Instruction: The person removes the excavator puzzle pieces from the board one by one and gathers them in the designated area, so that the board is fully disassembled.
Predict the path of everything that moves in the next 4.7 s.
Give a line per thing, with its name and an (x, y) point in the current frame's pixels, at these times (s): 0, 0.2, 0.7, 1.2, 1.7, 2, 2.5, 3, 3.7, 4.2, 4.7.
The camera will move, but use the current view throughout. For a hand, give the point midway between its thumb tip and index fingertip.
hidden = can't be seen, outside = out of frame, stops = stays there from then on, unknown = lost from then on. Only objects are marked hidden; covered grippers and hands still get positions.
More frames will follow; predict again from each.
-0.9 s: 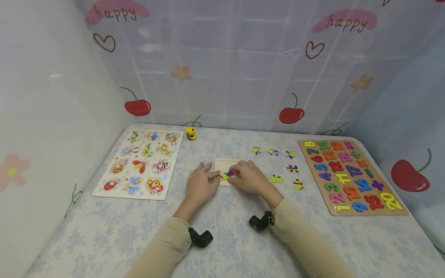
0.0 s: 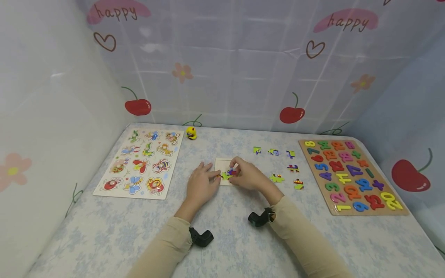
purple and green jigsaw piece: (232, 172) (238, 168) (273, 158) (276, 159) (276, 161) (276, 162) (276, 164) (276, 164) (276, 164) (276, 164) hidden
green and orange jigsaw piece: (225, 176) (225, 176) (225, 176) (225, 176) (225, 176) (225, 176) (225, 176) (225, 176) (224, 172) (224, 172) (245, 162)
right hand: (232, 174) (238, 169) (271, 158) (275, 160) (276, 162) (270, 159) (247, 166) (230, 171) (226, 172) (227, 172) (247, 161)

